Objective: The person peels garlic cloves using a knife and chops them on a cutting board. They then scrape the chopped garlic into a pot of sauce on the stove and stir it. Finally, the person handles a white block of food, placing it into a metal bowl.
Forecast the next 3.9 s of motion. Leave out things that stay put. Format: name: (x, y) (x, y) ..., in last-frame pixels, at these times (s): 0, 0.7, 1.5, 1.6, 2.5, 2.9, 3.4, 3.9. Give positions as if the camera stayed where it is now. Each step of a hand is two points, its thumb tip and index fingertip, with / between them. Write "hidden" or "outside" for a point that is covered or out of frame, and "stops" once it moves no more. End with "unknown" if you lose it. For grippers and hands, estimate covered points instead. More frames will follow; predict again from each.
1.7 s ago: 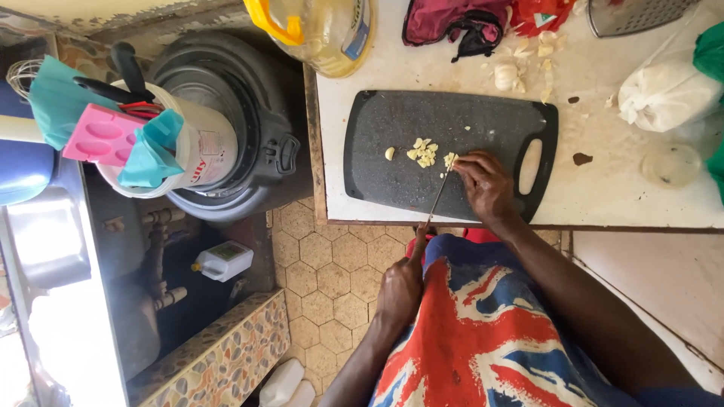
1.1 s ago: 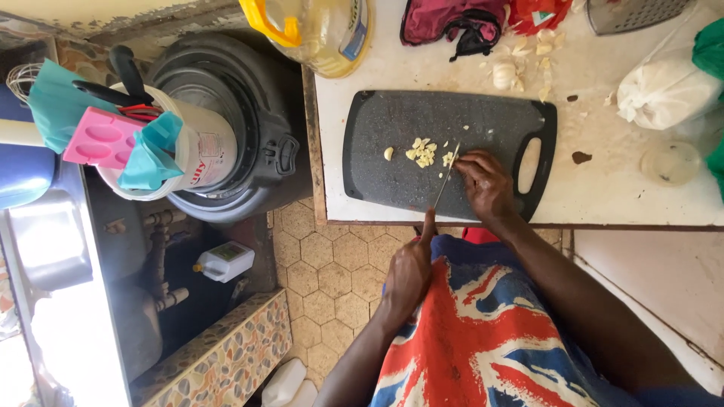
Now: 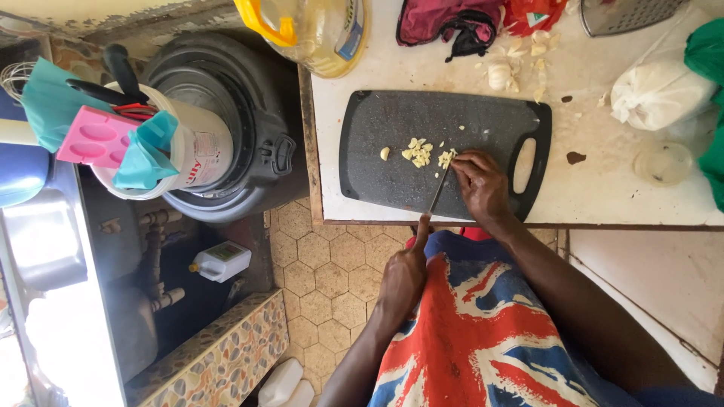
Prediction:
kitchen knife: (434, 201) (419, 202) (418, 189) (423, 188) (439, 192) (437, 191) (441, 189) (435, 181)
peeled garlic clove: (385, 153) (385, 153) (441, 146) (460, 156) hidden hidden hidden hidden
left hand: (426, 258)/(425, 217) (417, 256)/(411, 218) (408, 238)/(410, 207) (413, 236)/(418, 213) (438, 215)/(426, 193) (435, 214)/(429, 193) (436, 212)/(431, 191) (429, 212)/(422, 192)
right hand: (456, 167)/(450, 167) (430, 149)/(425, 143) (443, 146)/(441, 137) (455, 155)/(460, 146) (458, 106)/(458, 90) (440, 113)/(445, 94) (438, 110)/(443, 92) (476, 98)/(466, 81)

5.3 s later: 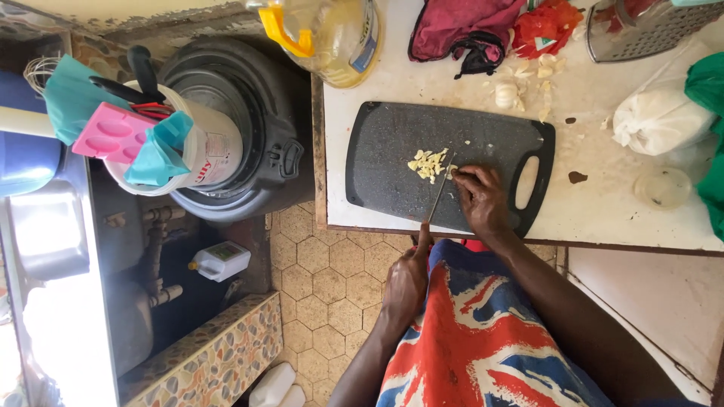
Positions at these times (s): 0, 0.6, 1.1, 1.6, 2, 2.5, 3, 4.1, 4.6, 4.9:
kitchen knife: (436, 203) (439, 198) (432, 216) (438, 205) (432, 214) (439, 204) (432, 216) (438, 216) (402, 197) (401, 170)
left hand: (424, 261)/(427, 221) (438, 264)/(425, 214) (438, 271)/(415, 239) (434, 266)/(428, 220) (434, 270)/(420, 232) (435, 265)/(428, 222) (437, 267)/(424, 230) (418, 276)/(420, 237) (391, 245)/(391, 228) (395, 220)/(381, 202)
right hand: (458, 181)/(453, 178) (461, 182)/(452, 170) (461, 181)/(452, 172) (463, 181)/(452, 179) (463, 181)/(453, 178) (462, 180)/(452, 180) (464, 182)/(456, 172) (461, 174)/(464, 166) (500, 174)/(510, 156) (533, 178)/(549, 157)

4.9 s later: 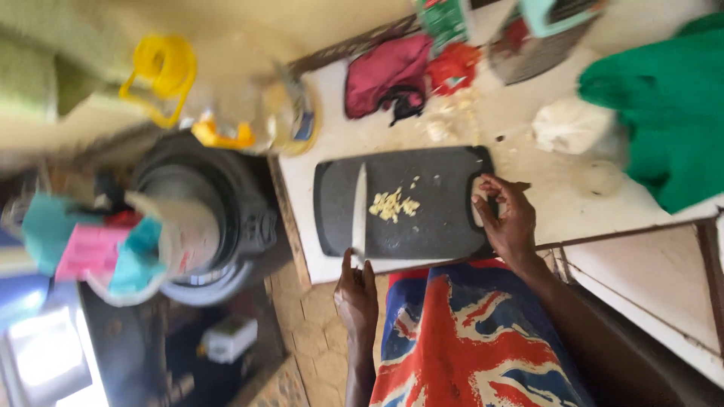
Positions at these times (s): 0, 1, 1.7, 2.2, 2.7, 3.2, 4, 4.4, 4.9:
kitchen knife: (360, 217) (363, 192) (355, 188) (353, 201) stops
pink cloth with black trim: (388, 77) (388, 77) (388, 77) (388, 77) (388, 77) (382, 67) (623, 344) outside outside
left hand: (366, 264)/(350, 250) (347, 228)/(340, 206) (343, 220)/(336, 203) (419, 264)/(405, 245) (430, 215)/(422, 191) (375, 70)/(361, 46) unknown
right hand: (475, 198)/(485, 176) (461, 251)/(497, 252) (484, 333)/(496, 329) outside/(557, 406) outside/(535, 403) (540, 336)/(540, 330) outside outside outside

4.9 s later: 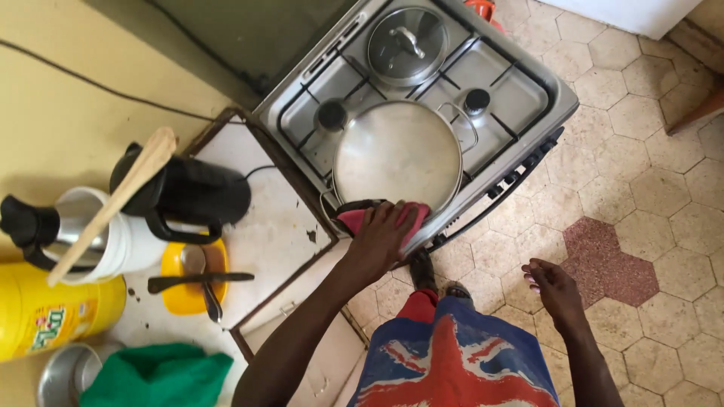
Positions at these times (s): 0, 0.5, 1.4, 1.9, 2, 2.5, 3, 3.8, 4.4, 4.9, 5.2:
pink cloth with black trim: (382, 217) (364, 228) (297, 149) (316, 138) (302, 139) (306, 356) outside outside stops
plain steel pot lid: (398, 162) (403, 182) (309, 103) (321, 97) stops
left hand: (403, 258)/(413, 211) (375, 237)/(395, 229) (316, 145)/(316, 126) (318, 135)/(314, 113) (300, 131)/(289, 119) (275, 382)/(264, 384) outside outside outside unknown
right hand: (532, 266)/(529, 261) (519, 239)/(517, 238) (537, 231)/(534, 232) (548, 241)/(546, 242) (544, 241)/(541, 240) (475, 263)/(473, 258) (394, 344)/(389, 334) outside outside outside outside

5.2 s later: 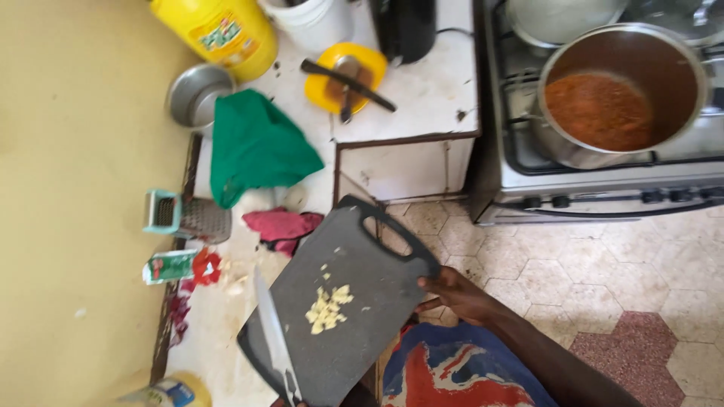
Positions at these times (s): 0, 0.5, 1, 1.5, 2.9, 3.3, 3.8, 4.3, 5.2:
kitchen knife: (363, 302) (455, 224) (560, 144) (579, 51) (643, 76) outside (690, 129) outside (353, 202)
dark grey cutting board: (337, 303) (558, 240) (664, 200) (659, 160) (723, 172) outside outside outside (509, 179)
chopped garlic pile: (328, 309) (328, 309) (328, 309) (328, 309) (600, 102) (588, 105) stops
right hand: (418, 282)/(404, 271) (668, 282)/(651, 261) outside outside outside outside outside outside (598, 177)/(585, 163)

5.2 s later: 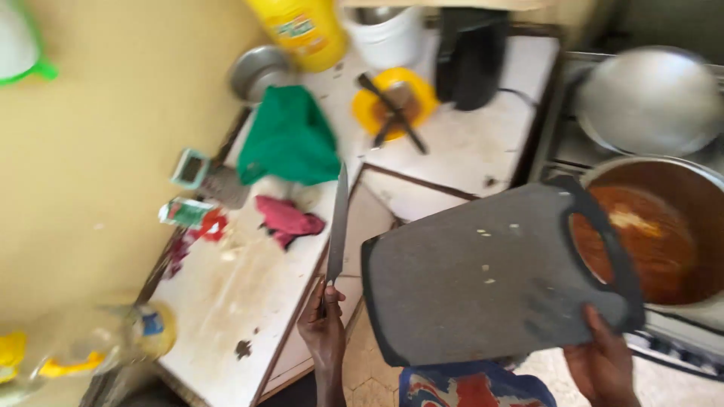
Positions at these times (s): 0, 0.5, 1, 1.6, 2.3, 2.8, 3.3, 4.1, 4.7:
kitchen knife: (337, 240) (222, 305) (226, 293) hidden hidden hidden hidden hidden hidden
dark grey cutting board: (498, 275) (284, 302) (286, 271) stops
dark cooking spatula: (393, 111) (393, 111) (393, 111) (389, 115) (516, 218) (633, 244) (640, 229) (668, 241) (694, 252)
left hand: (331, 291)/(328, 278) (231, 334)/(221, 328) (255, 287)/(230, 285) (410, 134)/(405, 141) (505, 246)/(495, 220) (568, 259)/(568, 253) (592, 246)/(574, 251) (594, 254)/(613, 248) (633, 250)/(623, 256)
right hand: (588, 311)/(584, 290) (335, 292)/(333, 287) (375, 303)/(366, 302) outside (681, 379)/(659, 366) (695, 403)/(669, 388) outside/(709, 373) outside outside

